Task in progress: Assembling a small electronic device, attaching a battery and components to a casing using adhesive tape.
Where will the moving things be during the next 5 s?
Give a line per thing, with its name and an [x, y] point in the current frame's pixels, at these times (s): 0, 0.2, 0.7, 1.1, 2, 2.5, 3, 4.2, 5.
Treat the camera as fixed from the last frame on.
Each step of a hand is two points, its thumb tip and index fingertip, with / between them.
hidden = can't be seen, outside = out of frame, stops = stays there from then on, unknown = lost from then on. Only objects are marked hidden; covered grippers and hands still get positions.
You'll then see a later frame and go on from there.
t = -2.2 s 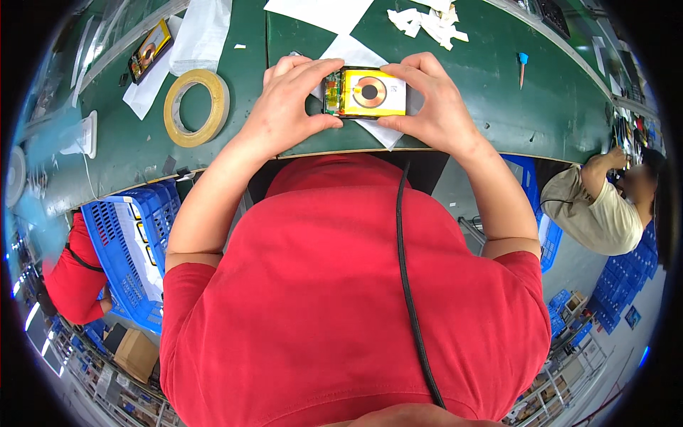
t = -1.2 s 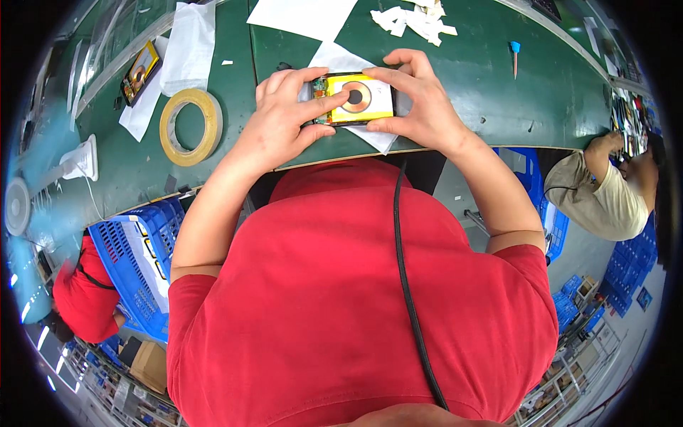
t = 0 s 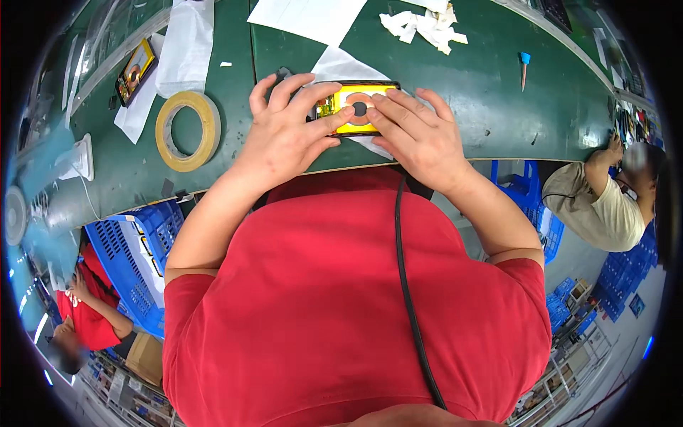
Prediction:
left hand: [330, 140]/[348, 116] [327, 145]/[330, 121] [323, 136]/[321, 129] [324, 126]/[320, 119] [323, 124]/[316, 117] [326, 127]/[322, 118] [327, 125]/[319, 118] [317, 122]/[318, 115] [315, 136]/[317, 128]
right hand: [378, 142]/[372, 113] [379, 140]/[364, 114] [383, 131]/[355, 117] [385, 131]/[356, 117] [386, 129]/[352, 114] [382, 132]/[355, 115] [381, 132]/[354, 115] [381, 132]/[353, 115] [375, 136]/[350, 117]

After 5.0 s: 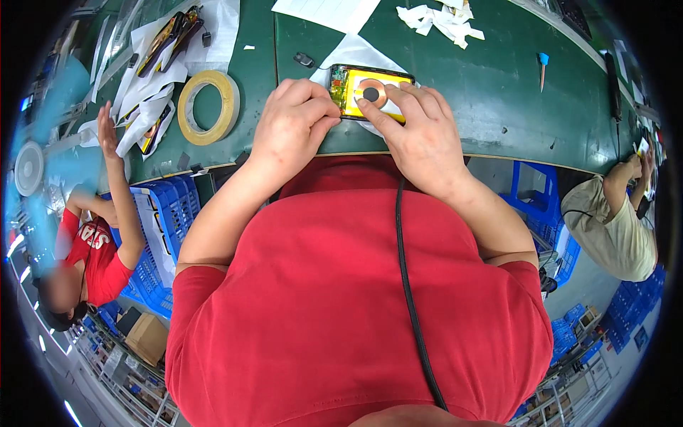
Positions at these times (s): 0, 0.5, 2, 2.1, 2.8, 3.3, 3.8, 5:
open black device with yellow battery and copper coil: [369, 93] [366, 94] [355, 94] stops
small stick tool with blue end: [542, 68] [542, 68] [386, 65] [379, 64] [366, 55] [358, 59] [373, 58] [450, 49]
left hand: [332, 120]/[333, 112] [323, 116]/[325, 111] [348, 135]/[322, 64] [350, 135]/[325, 68] [346, 136]/[327, 70] [344, 135]/[325, 67] [344, 133]/[344, 75] [350, 132]/[338, 68]
right hand: [390, 124]/[367, 103] [404, 118]/[399, 86] [388, 71]/[382, 61] [382, 70]/[377, 61] [370, 57]/[365, 53] [371, 58]/[361, 53] [391, 52]/[384, 48] [368, 137]/[378, 76]

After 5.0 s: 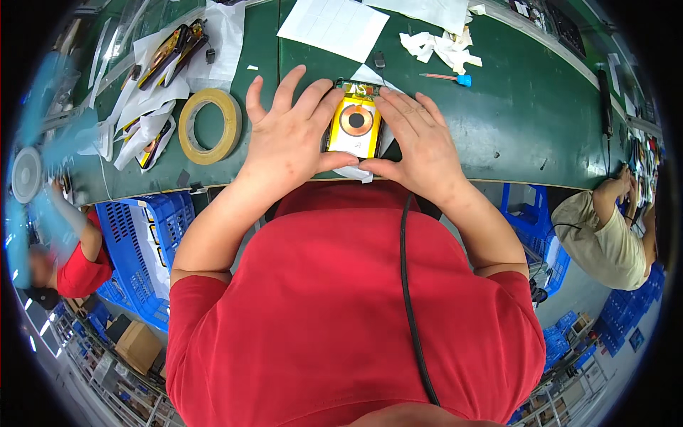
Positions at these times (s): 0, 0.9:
left hand: [349, 157]/[340, 93] [330, 104]/[326, 59]
right hand: [367, 162]/[378, 103] [365, 162]/[363, 79]

